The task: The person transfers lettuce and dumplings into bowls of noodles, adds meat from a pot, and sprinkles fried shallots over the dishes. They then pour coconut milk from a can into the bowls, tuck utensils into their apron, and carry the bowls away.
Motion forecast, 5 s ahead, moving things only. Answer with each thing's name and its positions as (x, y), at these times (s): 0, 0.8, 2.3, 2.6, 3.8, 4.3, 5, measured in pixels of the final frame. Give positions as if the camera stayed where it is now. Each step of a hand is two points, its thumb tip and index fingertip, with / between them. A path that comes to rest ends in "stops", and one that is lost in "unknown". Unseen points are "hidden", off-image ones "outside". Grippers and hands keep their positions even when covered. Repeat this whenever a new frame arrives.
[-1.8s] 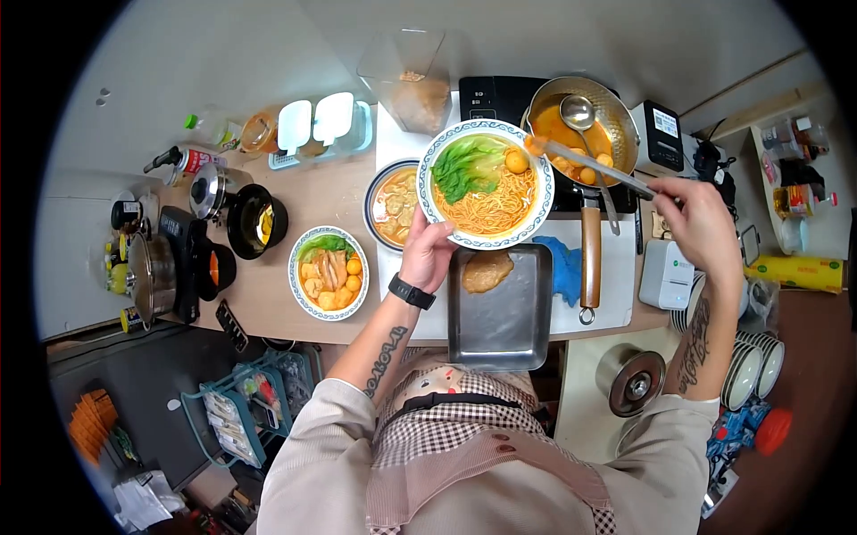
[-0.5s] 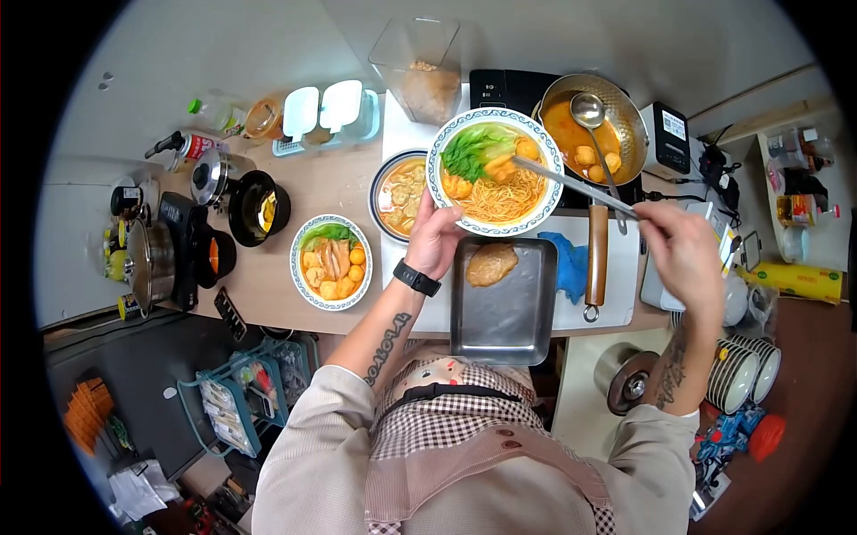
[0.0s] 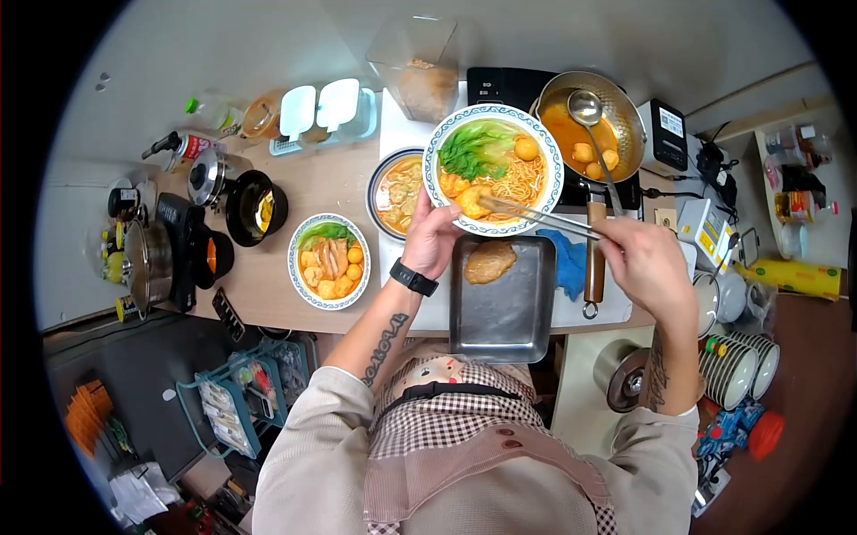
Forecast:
patterned bowl of noodles with lettuce: (493, 170) (489, 171) (494, 169) (497, 166) (472, 188) (378, 288) (278, 399)
metal tongs: (542, 217) (635, 158) (637, 168) (587, 205) (606, 123) (549, 123) (549, 123)
fried tofu puff: (473, 202) (200, 392) stops
fried tofu puff: hidden (576, 134) (205, 386) stops
fried tofu puff: hidden hidden (570, 139) (524, 191) (204, 373) stops
left hand: (457, 207)/(448, 172) (453, 207)/(444, 174) (457, 203)/(449, 172) (461, 203)/(451, 169) (436, 231)/(426, 196) (357, 344)/(346, 306) (285, 430)/(276, 408)
right hand: (613, 241)/(607, 228) (694, 189)/(688, 180) (696, 200)/(688, 192) (648, 225)/(644, 215) (658, 168)/(656, 150) (574, 212)/(573, 183) (434, 431)/(421, 411)

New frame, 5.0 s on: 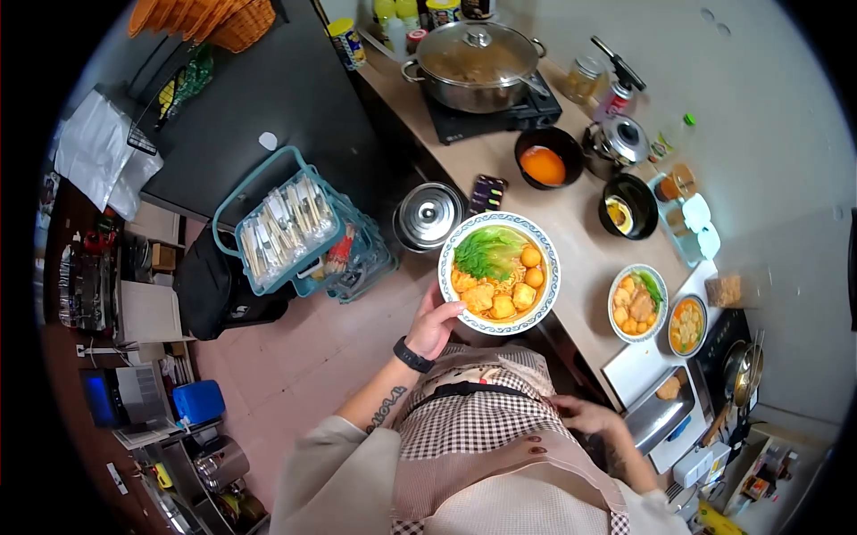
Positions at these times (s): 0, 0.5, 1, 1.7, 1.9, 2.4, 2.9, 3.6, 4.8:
patterned bowl of noodles with lettuce: (499, 273) (406, 215) (407, 170) (421, 153) (424, 154) (427, 157) (430, 157) (435, 158) (445, 159)
glass pot lid: (475, 53) (485, 57) (562, 70) (580, 229) (573, 261) stops
long steel serving ladle: hidden hidden hidden (542, 59) (542, 59) (518, 53) (501, 75) (544, 71) (555, 84)
left hand: (461, 305)/(457, 270) (379, 254)/(373, 230) (369, 195)/(379, 178) (381, 170)/(392, 156) (385, 173)/(391, 156) (391, 180)/(394, 163) unknown
right hand: (556, 425)/(546, 401) (488, 45)/(488, 33) (604, 86)/(598, 72) (580, 239)/(593, 228) (559, 143)/(586, 132) (555, 85)/(540, 66) (538, 110)/(524, 95) (563, 65)/(552, 68) (618, 84)/(601, 84)

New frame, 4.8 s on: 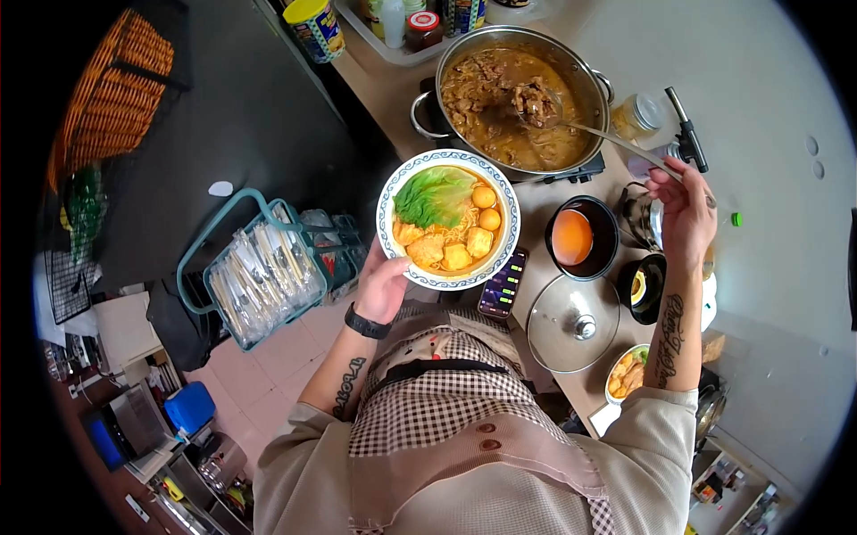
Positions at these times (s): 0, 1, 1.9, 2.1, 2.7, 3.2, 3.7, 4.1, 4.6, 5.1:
patterned bowl of noodles with lettuce: (449, 218) (452, 224) (453, 226) (454, 226) (463, 205) (552, 273) (599, 318) (555, 308) (478, 243) (481, 218)
long steel serving ladle: (609, 138) (543, 218) (588, 143) (589, 126) (589, 126) (589, 126) (589, 126) (559, 114) (572, 118) (529, 286)
left hand: (403, 258)/(400, 220) (411, 265)/(404, 222) (411, 267)/(404, 224) (412, 268)/(404, 223) (413, 241)/(417, 198) (500, 284)/(514, 243) (557, 336)/(563, 289) (513, 348)/(504, 298) (437, 284)/(430, 240) (439, 254)/(432, 215)
right hand: (691, 170)/(668, 159) (648, 263)/(624, 245) (640, 211)/(631, 192) (612, 219)/(603, 200) (602, 198)/(621, 170) (598, 354)/(600, 342) (665, 345)/(670, 333) (581, 174)/(584, 123) (586, 167)/(583, 150) (574, 361)/(555, 340)

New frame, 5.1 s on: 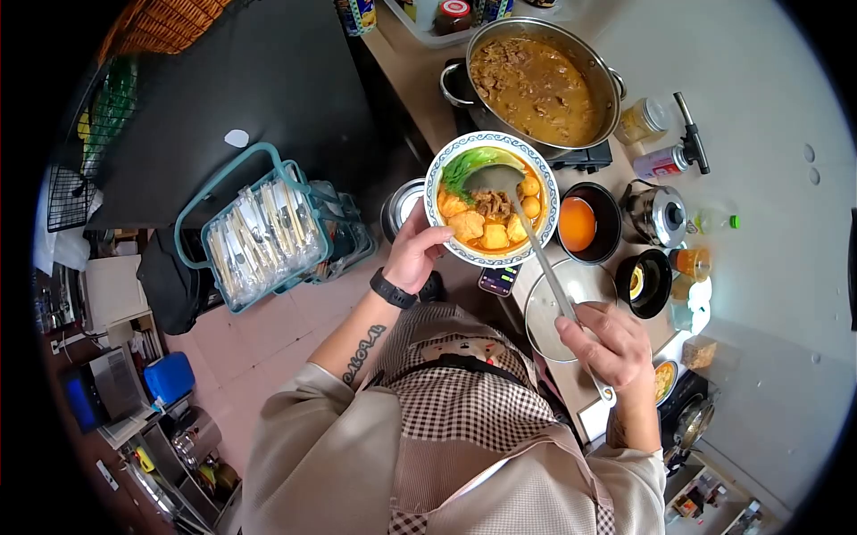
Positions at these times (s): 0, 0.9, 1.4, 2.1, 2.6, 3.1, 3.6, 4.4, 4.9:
patterned bowl of noodles with lettuce: (491, 198) (489, 200) (527, 195) (637, 265) (658, 316) (636, 302) (634, 303) (626, 301) (620, 301)
long steel serving ladle: (542, 261) (592, 139) (636, 122) (657, 93) hidden hidden hidden hidden hidden
clear container of fried shallots: (702, 352) (702, 352) (702, 352) (702, 352) (746, 332) (690, 402) (674, 402) (679, 407) (656, 379)
left hand: (448, 230)/(442, 192) (445, 233)/(441, 189) (461, 221)/(462, 180) (582, 261)/(587, 229) (601, 329)/(595, 288) (581, 310)/(577, 271) (580, 309)/(575, 271) unknown
right hand: (578, 340)/(563, 317) (627, 254)/(625, 242) (631, 112)/(619, 115) (702, 339)/(715, 349) (727, 322)/(743, 329) (675, 400)/(694, 388) (664, 401)/(684, 388) (664, 417)/(689, 397) (642, 391)/(672, 361)

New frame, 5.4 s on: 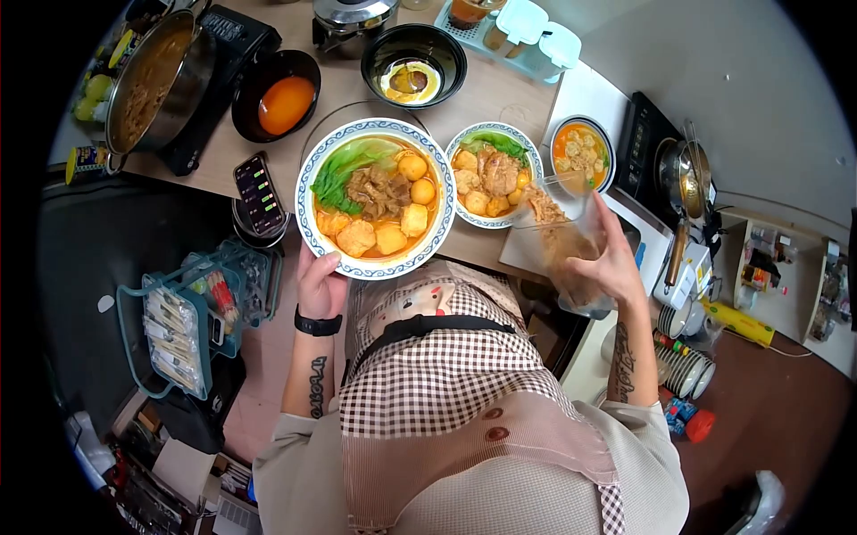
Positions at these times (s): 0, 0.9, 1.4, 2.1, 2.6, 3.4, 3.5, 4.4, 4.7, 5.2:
patterned bowl of noodles with lettuce: (376, 198) (413, 211) (481, 164) (558, 256) (590, 255) (670, 270) stops
clear container of fried shallots: (562, 238) (512, 262) (667, 87) (712, 98) stops
rectangular metal tray with cutlet: (603, 274) (603, 274) (603, 274) (638, 255) (632, 243) (687, 248) stops
blue coconut milk can: hidden hidden hidden hidden hidden hidden (672, 373) (672, 373) (680, 378) (646, 401)
left hand: (334, 256)/(326, 211) (388, 245)/(382, 193) (395, 230)/(392, 182) (480, 278)/(480, 235) (496, 240)/(498, 207) (500, 281)/(486, 263) (489, 322)/(474, 304) (488, 364)/(477, 348) (483, 370)/(473, 355) (642, 423)/(666, 401)
right hand: (572, 263)/(594, 193) (554, 308)/(566, 196) (662, 111)/(706, 86) (631, 270)/(621, 280) (601, 275)/(593, 273) (566, 417)/(563, 412) (612, 414)/(615, 408) (711, 395)/(707, 414) (702, 396)/(696, 410) (658, 429)/(683, 423)

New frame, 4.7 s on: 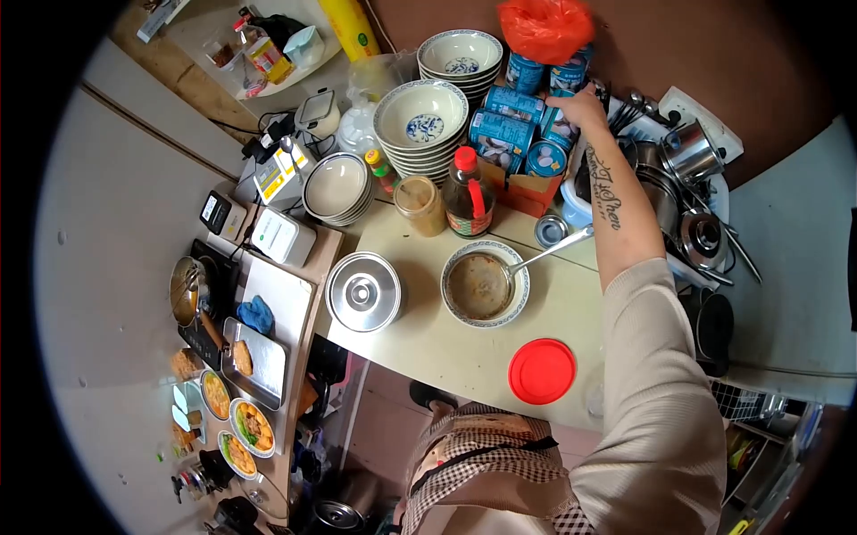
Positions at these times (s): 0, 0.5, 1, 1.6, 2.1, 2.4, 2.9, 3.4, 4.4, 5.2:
blue coconut milk can: (560, 123) (476, 328) (447, 351) (455, 361) (443, 371) (443, 371) (443, 371) (443, 371) (461, 361) (463, 360)
large kitchen knife: hidden hidden hidden (547, 321) (401, 288) (401, 288) (411, 272) (517, 356) (479, 322) (488, 317)
round stainless steel lid: (363, 292) (363, 292) (363, 292) (363, 292) (363, 292) (313, 323) (333, 312) (379, 293) stops
left hand: (415, 487)/(412, 483) (479, 372)/(445, 323) (468, 363)/(439, 335) (473, 375)/(446, 339) (367, 369)/(344, 354) (327, 337)/(313, 326) (335, 318)/(332, 298) (382, 298)/(383, 286) (477, 370)/(460, 342) (478, 369)/(463, 341)
right hand: (546, 104)/(593, 90) (472, 362)/(473, 291) (577, 179)/(588, 180) (576, 351)/(571, 336) (472, 403)/(472, 407) (395, 270)/(405, 252) (426, 276)/(434, 263) (499, 419)/(502, 408) (484, 358)/(489, 356) (484, 355)/(488, 342)

